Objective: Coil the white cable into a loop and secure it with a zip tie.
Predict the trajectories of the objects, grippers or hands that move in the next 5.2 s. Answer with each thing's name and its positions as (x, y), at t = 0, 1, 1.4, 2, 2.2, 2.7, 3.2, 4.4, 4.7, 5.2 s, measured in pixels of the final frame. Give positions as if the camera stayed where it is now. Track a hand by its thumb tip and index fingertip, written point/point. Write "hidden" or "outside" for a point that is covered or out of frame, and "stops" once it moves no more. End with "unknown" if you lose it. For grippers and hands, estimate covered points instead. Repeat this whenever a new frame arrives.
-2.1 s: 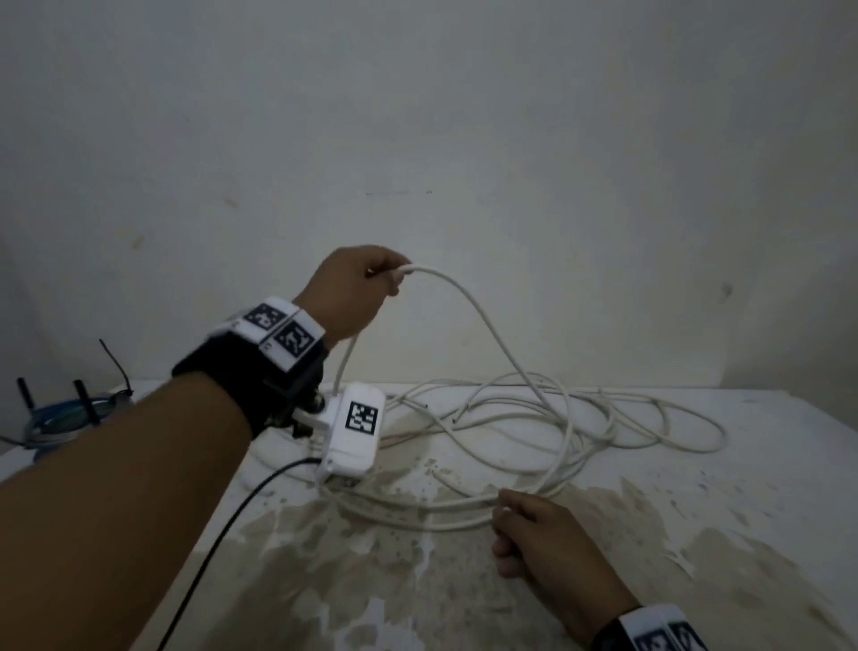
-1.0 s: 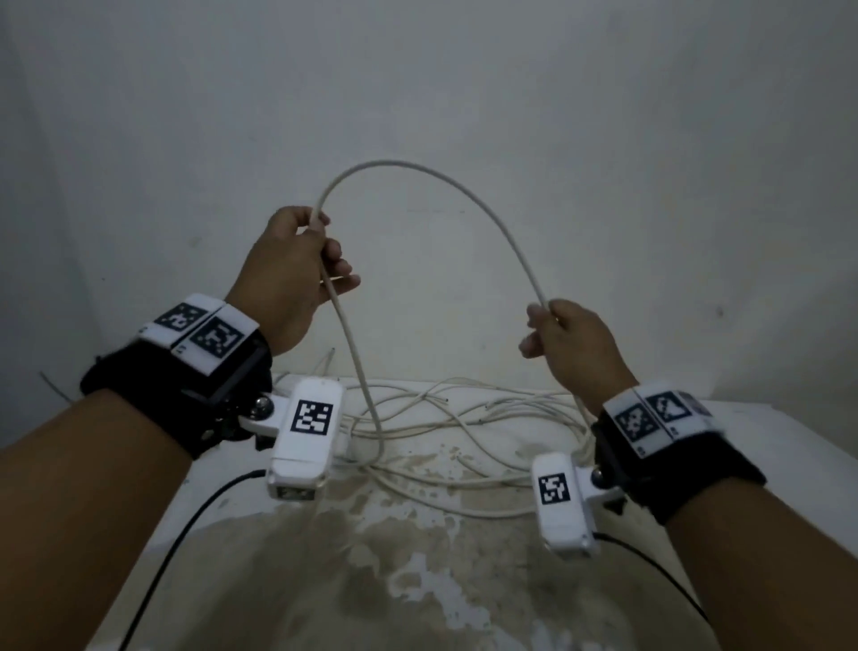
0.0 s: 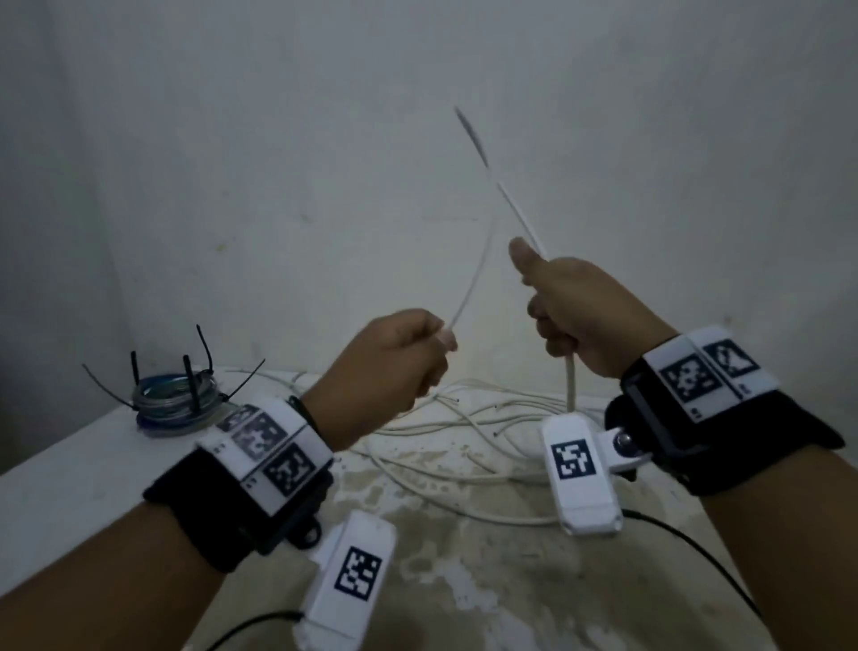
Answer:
white cable: (503, 191) (345, 317) (287, 418) (329, 358) (344, 353) (363, 409) (328, 285) (316, 341) (308, 434) (369, 414)
left hand: (445, 332)/(451, 352) (290, 269)/(324, 272) (221, 272)/(244, 273) (317, 345)/(336, 369) (325, 362)/(348, 379) (333, 336)/(362, 373) (230, 236)/(262, 262) (252, 285)/(274, 315) (312, 313)/(324, 334) (388, 394)/(387, 420)
right hand: (512, 238)/(515, 283) (348, 349)/(344, 367) (318, 461)/(321, 450) (343, 339)/(343, 343) (370, 319)/(372, 322) (373, 359)/(356, 358) (412, 354)/(410, 360) (467, 489)/(445, 483) (412, 482)/(399, 495) (376, 386)/(370, 386)

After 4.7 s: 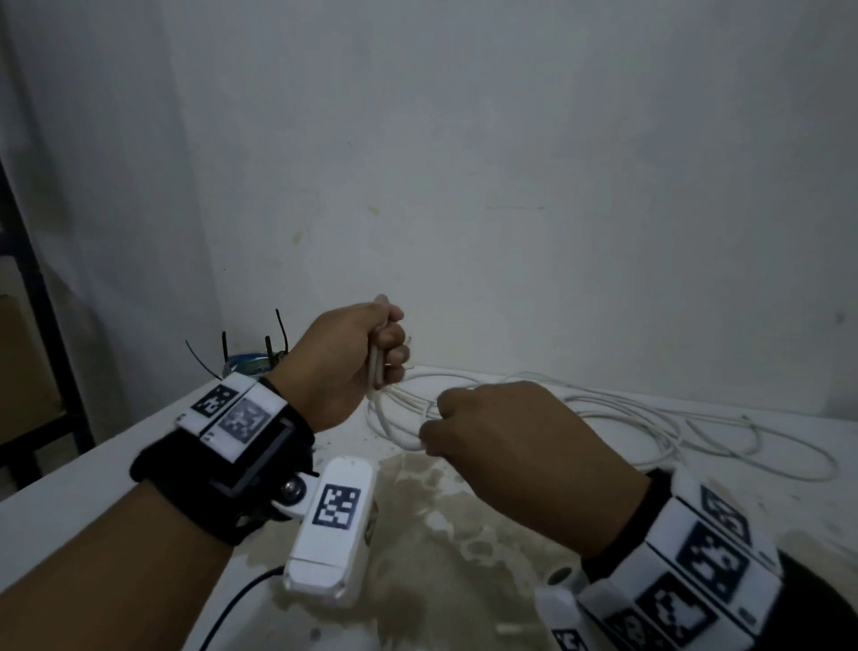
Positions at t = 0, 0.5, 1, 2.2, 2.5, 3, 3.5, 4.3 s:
white cable: (382, 409) (441, 394) (456, 414) (472, 428) (502, 427) (480, 425) (527, 368) (592, 372)
left hand: (386, 297)/(398, 316) (457, 376)/(457, 401) (453, 346)/(463, 384) (458, 355)/(480, 378) (472, 359)/(487, 376) (460, 344)/(468, 362) (484, 335)/(471, 336) (482, 356)/(490, 343)
right hand: (479, 463)/(468, 474) (449, 366)/(442, 367) (463, 354)/(437, 356) (489, 351)/(481, 386) (521, 332)/(519, 367) (488, 355)/(477, 388) (525, 304)/(525, 337) (672, 338)/(642, 349)

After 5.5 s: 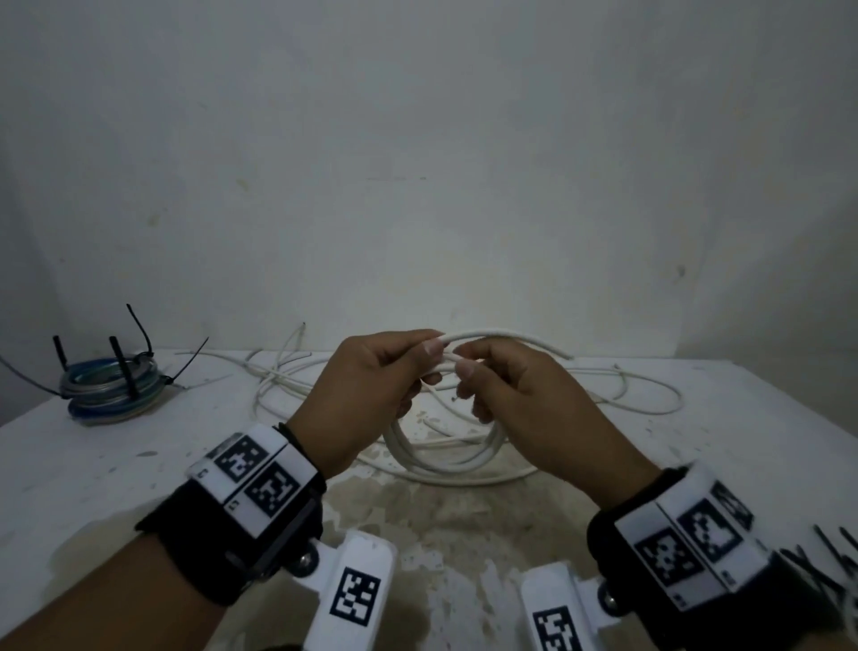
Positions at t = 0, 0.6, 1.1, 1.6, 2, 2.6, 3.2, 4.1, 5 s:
white cable: (446, 409) (483, 431) (553, 507) (634, 580) (603, 560) (576, 538) (564, 517) (489, 460) (472, 483)
white zip tie: hidden hidden hidden outside outside outside (785, 589) (494, 409) (471, 426)
left hand: (434, 342)/(453, 342) (459, 367)/(486, 378) (525, 404)/(537, 433) (610, 456)/(640, 465) (571, 473)/(598, 487) (540, 464)/(562, 463) (526, 450)/(549, 446) (487, 415)/(500, 414) (452, 404)/(475, 409)
right hand: (456, 360)/(450, 370) (509, 362)/(479, 378) (549, 437)/(533, 432) (623, 468)/(642, 490) (722, 510)/(727, 528) (843, 649)/outside (740, 539)/(757, 562) (495, 398)/(502, 415) (477, 437)/(471, 443)

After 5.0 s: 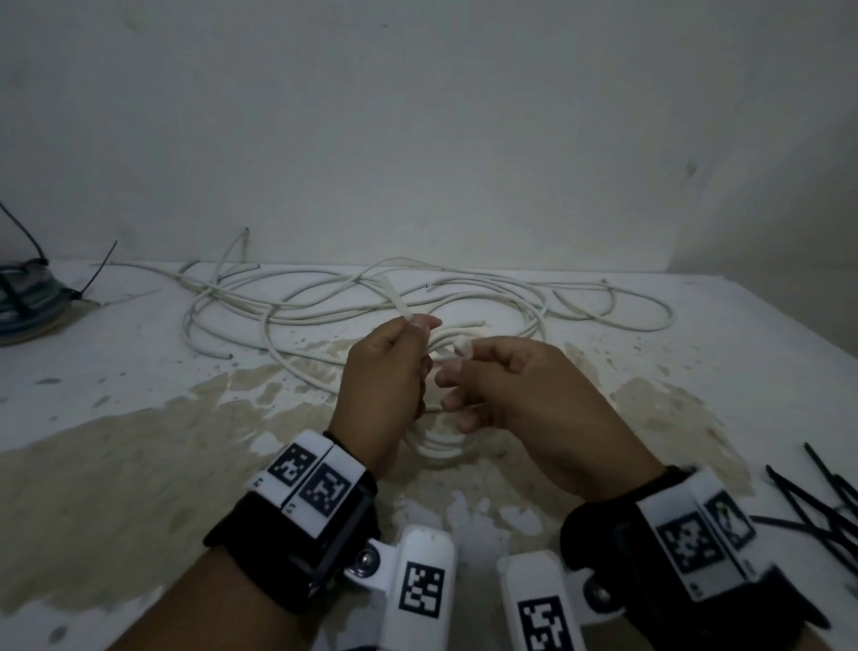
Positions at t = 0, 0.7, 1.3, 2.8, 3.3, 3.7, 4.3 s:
white cable: (440, 409) (458, 403) (472, 410) (471, 406) (479, 409) stops
white zip tie: (436, 342) (465, 335) (477, 329) (474, 330) (485, 342) stops
left hand: (416, 318)/(445, 324) (446, 325)/(450, 308) (462, 334)/(483, 317) (458, 332)/(479, 333) (474, 340)/(496, 337) (475, 341)/(492, 351) (480, 347)/(489, 373)
right hand: (446, 357)/(438, 364) (486, 327)/(480, 303) (491, 317)/(480, 294) (487, 325)/(473, 300) (488, 330)/(475, 317) (481, 337)/(472, 336) (480, 345)/(469, 354)

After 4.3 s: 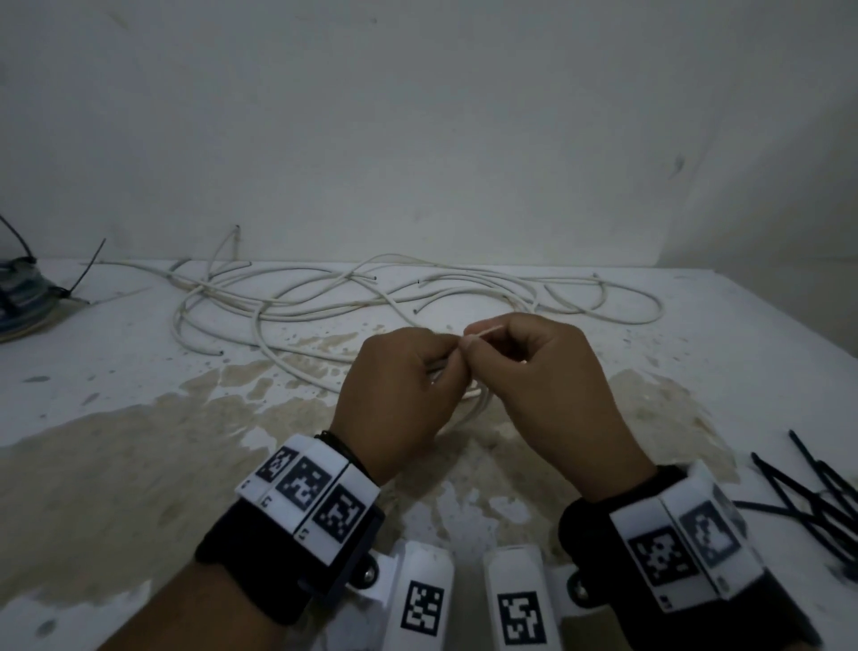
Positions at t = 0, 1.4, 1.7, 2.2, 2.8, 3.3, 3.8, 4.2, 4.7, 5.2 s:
white cable: (473, 400) (485, 401) (479, 396) (487, 393) (478, 418) (477, 427) (481, 425) (412, 373) (235, 387) (64, 422)
white zip tie: (469, 336) (504, 319) (477, 328) (500, 308) (481, 342) (496, 340) (478, 345) (449, 291) (243, 304) outside
left hand: (467, 337)/(477, 364) (494, 332)/(499, 333) (479, 337)/(483, 336) (478, 339)/(484, 336) (468, 339)/(475, 356) (475, 347)/(485, 348) (460, 334)/(467, 354) (337, 281)/(384, 313) (144, 314)/(169, 327) outside/(6, 325)
right hand: (466, 335)/(456, 345) (482, 320)/(471, 333) (484, 324)/(467, 333) (516, 296)/(501, 308) (494, 329)/(481, 331) (484, 333)/(474, 339) (467, 350)/(458, 340) (432, 298)/(427, 304) (230, 305)/(223, 317) outside

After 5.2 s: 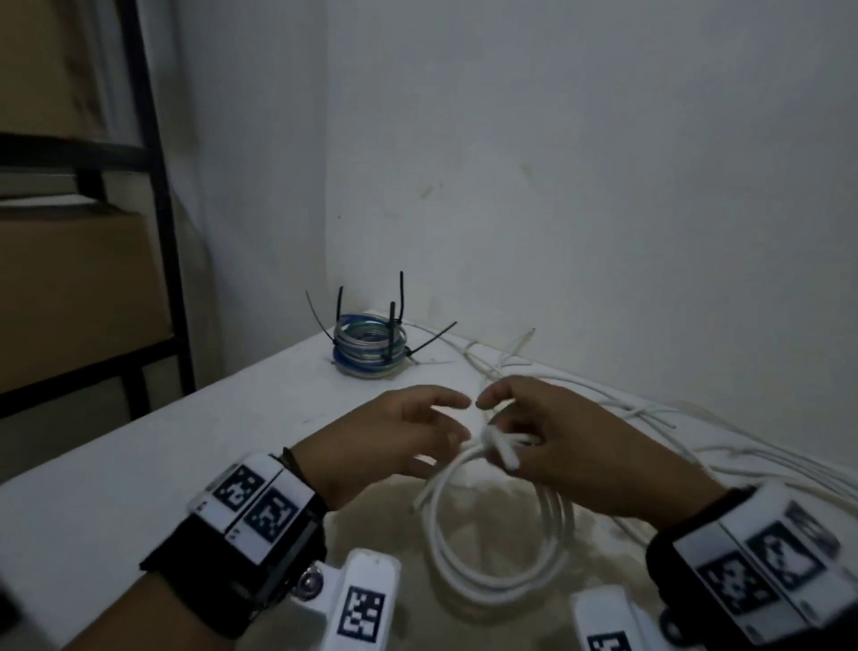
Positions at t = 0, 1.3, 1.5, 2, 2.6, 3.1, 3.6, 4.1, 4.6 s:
white cable: (496, 517) (366, 282) (372, 290) (361, 282) (373, 322) (369, 326) stops
white zip tie: (499, 444) (335, 283) (341, 288) (323, 272) (353, 301) (346, 307) hidden hidden hidden
left hand: (454, 439)/(479, 415) (340, 285)/(338, 285) (345, 290)/(343, 292) (338, 288)/(335, 294) (352, 315)/(348, 330) (348, 322)/(341, 337) (339, 265)/(316, 279) (661, 424)/(664, 442) (760, 590)/(738, 550)
right hand: (474, 447)/(473, 419) (380, 342)/(391, 313) (382, 340)/(394, 314) (393, 337)/(394, 319) (392, 338)/(390, 339) (395, 339)/(391, 337) (532, 415)/(526, 411) outside outside

